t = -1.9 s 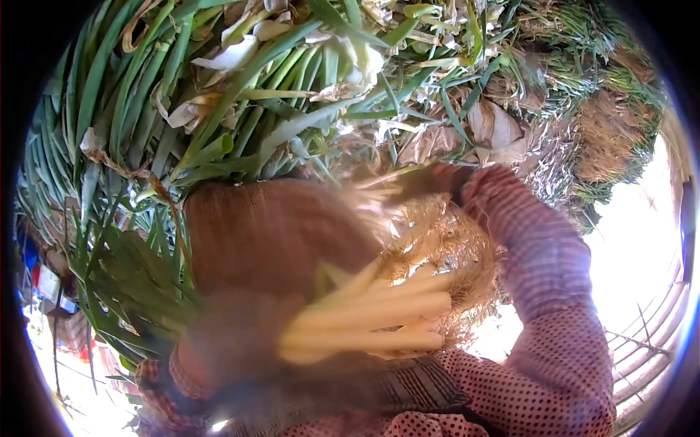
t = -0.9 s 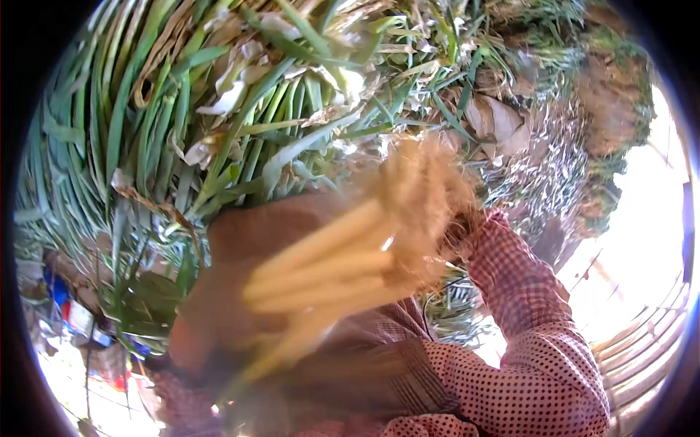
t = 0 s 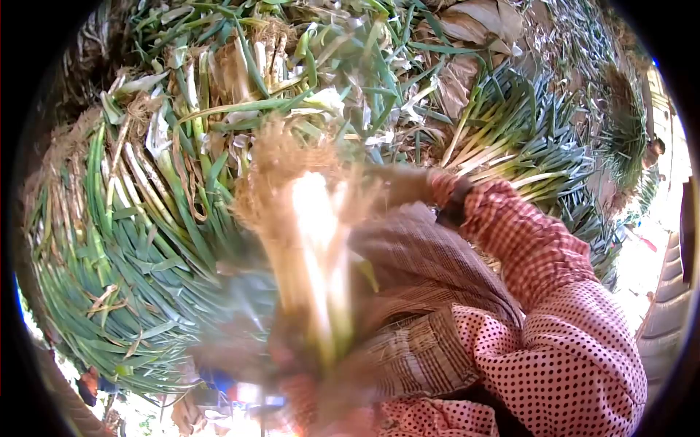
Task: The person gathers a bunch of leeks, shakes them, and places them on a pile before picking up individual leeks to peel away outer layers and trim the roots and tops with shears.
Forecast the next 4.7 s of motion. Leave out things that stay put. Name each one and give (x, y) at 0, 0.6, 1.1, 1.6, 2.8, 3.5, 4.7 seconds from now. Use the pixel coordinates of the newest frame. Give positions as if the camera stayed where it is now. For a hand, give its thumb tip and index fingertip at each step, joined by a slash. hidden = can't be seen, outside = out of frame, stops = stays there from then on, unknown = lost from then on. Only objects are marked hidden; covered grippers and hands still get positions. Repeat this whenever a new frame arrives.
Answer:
bunch of peeled leeks: (326, 311) (317, 312) (317, 314) (336, 309) (322, 223) (322, 219) (297, 234)
left hand: (300, 312)/(299, 298) (297, 314)/(298, 301) (300, 315)/(300, 301) (306, 314)/(304, 299) (407, 257)/(391, 225) (144, 198)/(153, 201) (316, 273)/(316, 260)
right hand: (366, 202)/(362, 177) (339, 178)/(338, 173) (336, 242)/(329, 228) (314, 103)/(322, 88) (373, 207)/(368, 241) (387, 218)/(388, 236) (448, 288)/(384, 256)

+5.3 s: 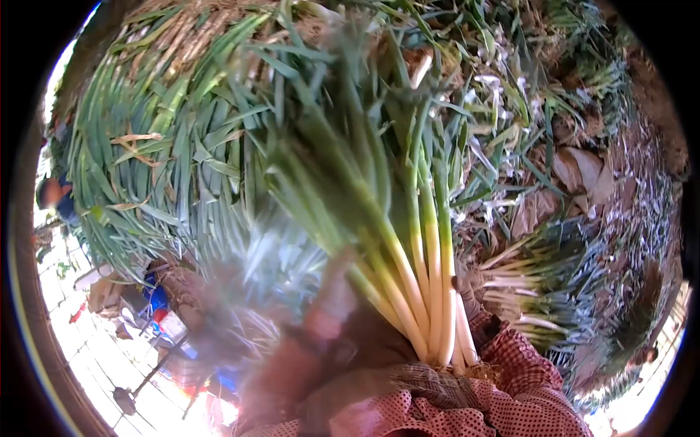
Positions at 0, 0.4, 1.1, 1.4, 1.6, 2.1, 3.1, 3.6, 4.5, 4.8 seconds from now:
bunch of peeled leeks: (388, 224) (387, 235) (359, 221) (357, 225) (354, 225) (343, 215) (340, 222) (342, 211) (545, 261) (522, 288)
left hand: (343, 248)/(357, 238) (356, 231)/(359, 206) (352, 52)/(354, 59) (421, 115)/(419, 108) (399, 205)/(398, 195) (383, 111)/(383, 111) (276, 149)/(265, 149) (331, 250)/(343, 258) (557, 333)/(560, 324) (499, 356)/(495, 349)
right hand: (461, 293)/(428, 277) (432, 288)/(402, 277) (428, 294)/(399, 283) (434, 296)/(397, 286) (422, 296)/(388, 292) (435, 294)/(397, 288) (424, 296)/(391, 289) (397, 307)/(384, 272) (547, 366)/(548, 354) (478, 364)/(473, 363)

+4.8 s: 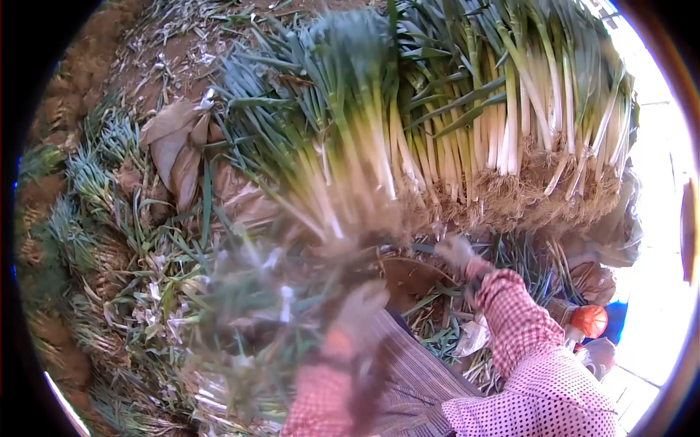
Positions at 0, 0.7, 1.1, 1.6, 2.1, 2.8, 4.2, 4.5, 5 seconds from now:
trimming shears: hidden hidden hidden hidden hidden hidden (253, 413) (269, 402) outside
left hand: (385, 293)/(384, 282) (375, 381)/(376, 378) (387, 382)/(387, 378) (395, 378)/(395, 373) (386, 377)/(385, 372) (375, 381)/(375, 376) outside outside outside
right hand: (432, 248)/(437, 241) (343, 272)/(343, 258) (342, 262)/(344, 254) (364, 285)/(366, 278) (285, 295)/(287, 287) (265, 339)/(266, 332) (260, 419)/(252, 408) (289, 409)/(286, 405) outside

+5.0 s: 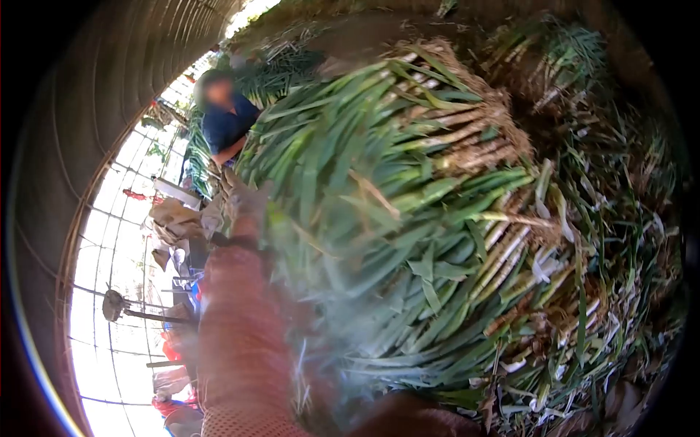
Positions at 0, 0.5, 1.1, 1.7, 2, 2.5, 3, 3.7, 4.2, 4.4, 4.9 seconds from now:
trimming shears: (516, 409) (483, 370) (426, 216) (546, 392) (595, 405) (550, 435) (553, 358) (494, 379) (549, 416) outside (526, 403)
bunch of unpeeled leeks: (334, 129) (338, 140) (361, 168) (475, 279) (499, 297) (483, 291) (518, 297) (500, 302) (544, 348) (575, 359) (575, 359)
left hand: (273, 184)/(227, 166) (277, 187)/(269, 179) (371, 256)/(343, 229) (462, 428)/(452, 420) outside (494, 265)/(459, 232) (481, 351)/(470, 333) (400, 394)/(400, 367) (480, 422)/(488, 401) (528, 429)/(528, 418) (519, 375)/(523, 361)
right hand: (496, 417)/(499, 415) (476, 388)/(481, 388) (392, 224)/(401, 215) (506, 405)/(513, 393) (570, 417)/(572, 414) outside (539, 379)/(538, 372) (482, 403)/(472, 391) outside outside (505, 427)/(535, 398)

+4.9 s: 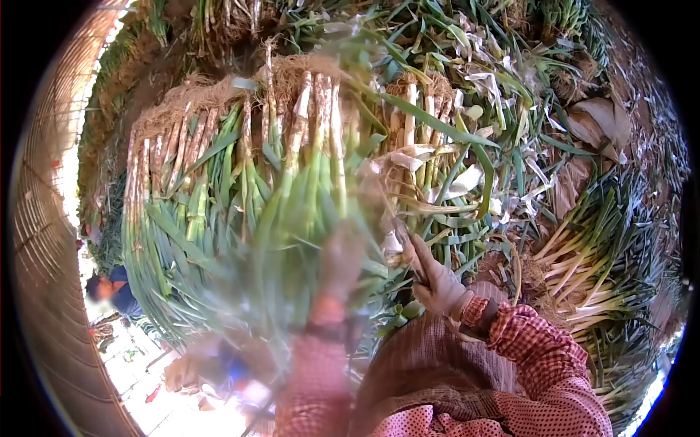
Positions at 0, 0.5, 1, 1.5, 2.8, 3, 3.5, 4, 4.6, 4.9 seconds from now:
trimming shears: (409, 253) (356, 176) (396, 291) (386, 225) (358, 192) (389, 258) (375, 220) (370, 189) (380, 246) (365, 185)
single leek: (341, 202) (340, 180) (359, 208) (354, 197) (371, 169) stops
single leek: hidden hidden hidden hidden (334, 176) (351, 199) (344, 186) (346, 177) (419, 203) (419, 203)
left hand: (366, 241)/(360, 226) (350, 210)/(341, 203) (364, 233)/(367, 222) (359, 232)/(363, 217) (325, 173)/(320, 171) (335, 192)/(333, 190) (335, 188)/(330, 184) (360, 191)/(344, 195) (364, 218)/(351, 210) (363, 211)/(351, 208)
right hand: (416, 292)/(415, 239) (355, 199)/(364, 157) (409, 322)/(408, 271) (390, 256)/(396, 209) (363, 214)/(365, 171) (396, 288)/(394, 237) (378, 246)/(379, 198) (375, 215)/(380, 168) (391, 267)/(387, 221) (371, 211)/(374, 171)

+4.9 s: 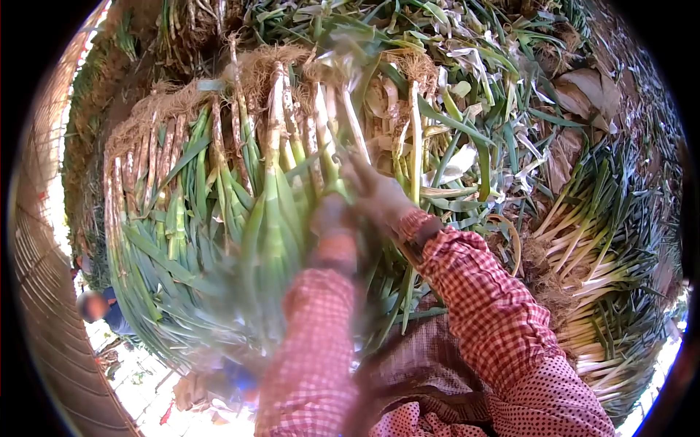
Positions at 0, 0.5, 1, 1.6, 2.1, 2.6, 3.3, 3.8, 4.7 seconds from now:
trimming shears: (352, 177) (364, 186) (377, 286) (390, 272) (375, 197) (411, 225) (398, 215) (378, 130) (373, 189)
single leek: (362, 151) (362, 151) (362, 151) (362, 151) (362, 151) (370, 142) (107, 137) (254, 283) (274, 344)
single leek: (334, 184) (344, 185) (366, 210) stops
left hand: (352, 206)/(339, 204) (356, 223)/(342, 214) (351, 248)/(339, 243) (352, 247)/(342, 241) (336, 234)/(323, 231) (371, 159)/(360, 159) (105, 39)/(114, 31) (320, 321)/(328, 303) (328, 356)/(314, 339)
right hand: (361, 206)/(360, 161) (376, 215)/(374, 168) (399, 314)/(386, 264) (408, 305)/(396, 248) (382, 229)/(385, 177) (414, 255)/(419, 204) (411, 255)/(412, 200) (402, 167)/(375, 133) (405, 228)/(365, 186)

